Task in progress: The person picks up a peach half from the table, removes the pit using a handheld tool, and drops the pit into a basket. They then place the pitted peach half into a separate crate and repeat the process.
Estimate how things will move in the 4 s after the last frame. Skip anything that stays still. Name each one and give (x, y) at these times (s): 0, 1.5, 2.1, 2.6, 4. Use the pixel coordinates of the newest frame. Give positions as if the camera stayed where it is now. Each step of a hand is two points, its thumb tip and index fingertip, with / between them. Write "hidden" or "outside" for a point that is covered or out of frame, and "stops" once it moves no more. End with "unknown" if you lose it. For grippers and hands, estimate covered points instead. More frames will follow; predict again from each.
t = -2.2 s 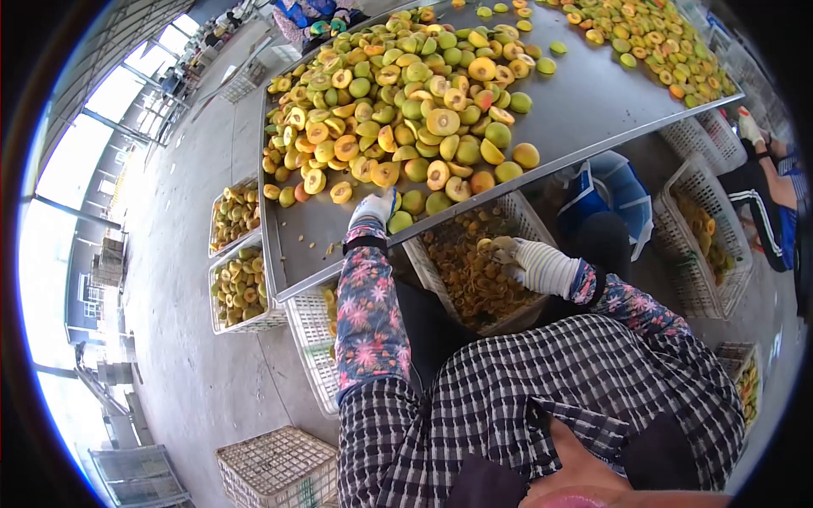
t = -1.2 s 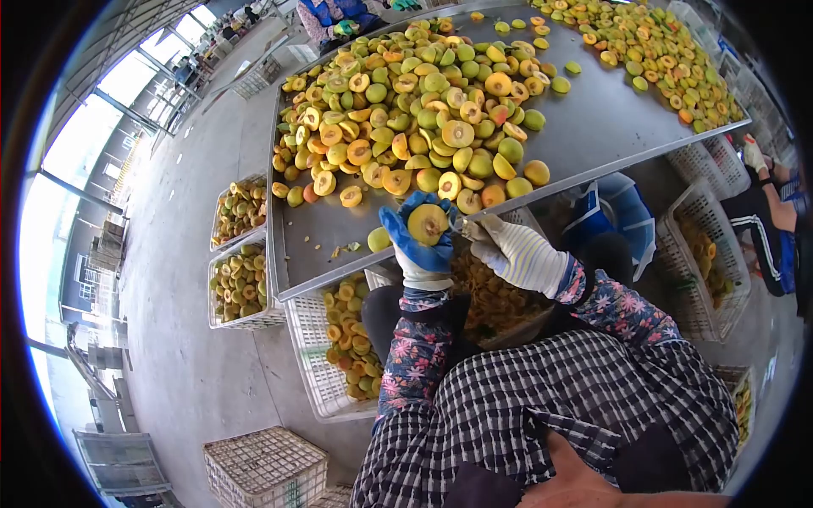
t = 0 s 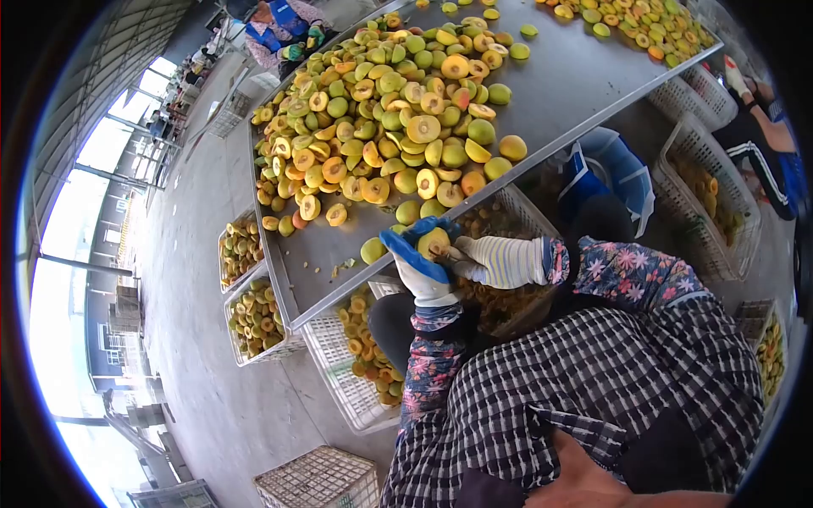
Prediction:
pitting tool with wooden handle: (453, 255) (498, 262) (501, 251) (486, 242) (453, 252)
yellow peach half: (433, 243) (402, 257) hidden hidden hidden
green-yellow peach half: (398, 231) hidden hidden (371, 218) (423, 251)
left hand: (387, 236)/(422, 221) (363, 239)/(388, 235) (402, 227)/(385, 221) (347, 208)/(369, 195) (382, 234)/(423, 225)
right hand: (460, 271)/(450, 264) (506, 277)/(507, 263) (522, 264)/(496, 247) (501, 258)/(491, 237) (462, 266)/(452, 251)

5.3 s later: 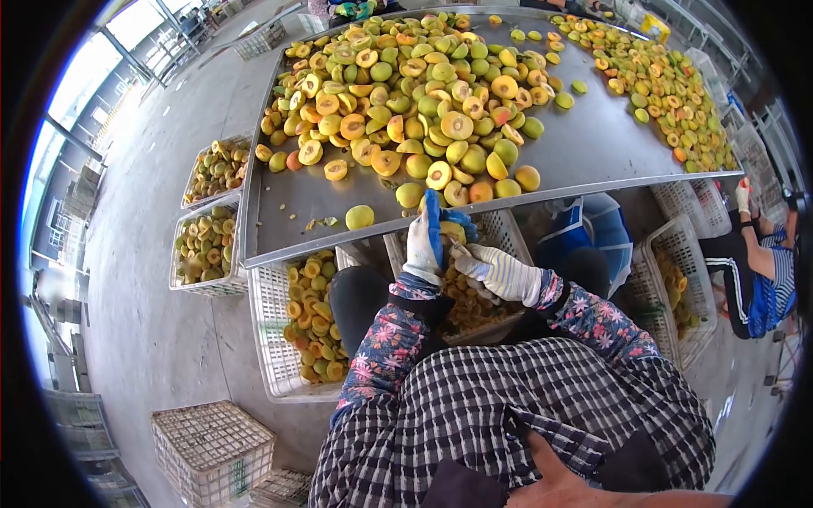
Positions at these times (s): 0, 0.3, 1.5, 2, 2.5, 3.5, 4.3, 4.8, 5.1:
pitting tool with wooden handle: (462, 251) (462, 250) (498, 262) (459, 210) (456, 224) (468, 244) (491, 252) (475, 249) (502, 261)
green-yellow peach half: (360, 217) (360, 217) hidden (414, 202) (438, 209) (457, 225) (443, 219) (462, 227) (438, 224)
left hand: (430, 197)/(457, 215) (417, 196)/(458, 208) (370, 206)/(360, 193) (378, 179)/(413, 171) (423, 190)/(438, 181) (439, 193)/(464, 205) (413, 190)/(443, 191) (431, 199)/(464, 201) (406, 195)/(430, 195)
right hand: (458, 264)/(454, 262) (459, 266)/(450, 255) (508, 279)/(504, 252) (465, 239)/(467, 211) (463, 253)/(460, 219) (464, 262)/(457, 246) (490, 272)/(486, 260) (477, 267)/(485, 252) (503, 273)/(513, 260)

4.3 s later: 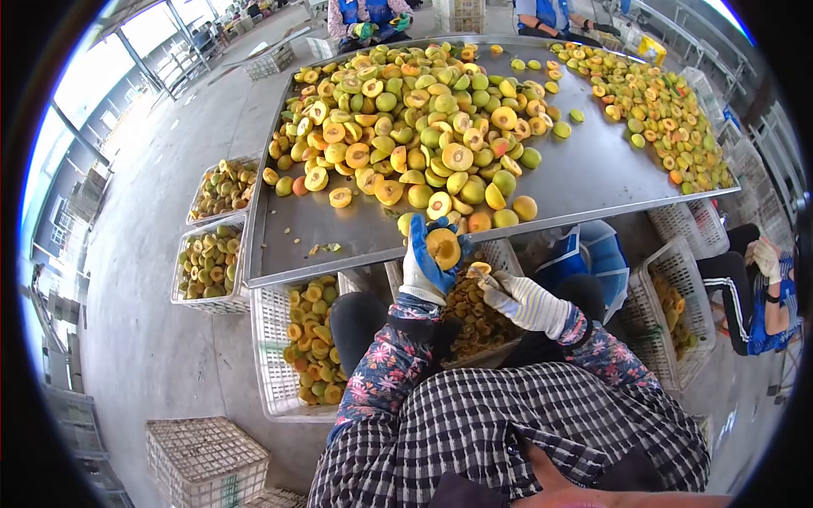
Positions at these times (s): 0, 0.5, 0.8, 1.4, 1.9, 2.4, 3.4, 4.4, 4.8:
pitting tool with wooden handle: (488, 279) (472, 277) (498, 288) (507, 263) (694, 294) (695, 314) (693, 357) (469, 230) (448, 235)
green-yellow peach half: (442, 248) (458, 256) (435, 254) hidden hidden hidden hidden hidden hidden
green-yellow peach half: (408, 225) (408, 225) (408, 225) hidden hidden hidden hidden (432, 227) (435, 226)
left hand: (414, 219)/(442, 221) (431, 229)/(462, 231) (407, 225)/(430, 225) (420, 216)/(408, 203) (418, 230)/(418, 212) (420, 230)/(417, 217) (416, 225)/(410, 213) (400, 210)/(433, 203) (413, 214)/(434, 205)
right hand: (486, 299)/(483, 288) (474, 294)/(482, 280) (499, 300)/(508, 287) (507, 284)/(509, 270) (722, 281)/(702, 255) (721, 324)/(707, 302) (718, 349)/(701, 326) (464, 247)/(466, 233) (448, 251)/(456, 234)

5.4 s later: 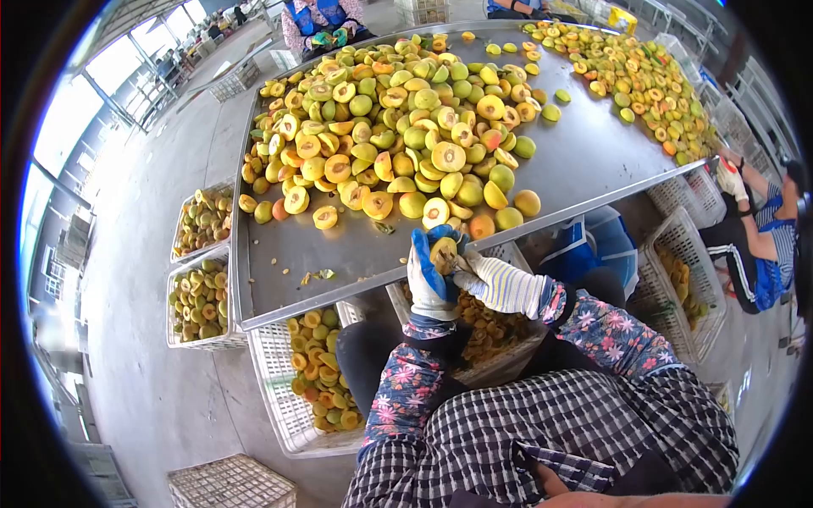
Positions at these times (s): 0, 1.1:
green-yellow peach half: (443, 254) (460, 263)
left hand: (422, 236)/(441, 231) (441, 230)/(461, 239)
right hand: (467, 278)/(459, 265) (464, 286)/(456, 289)

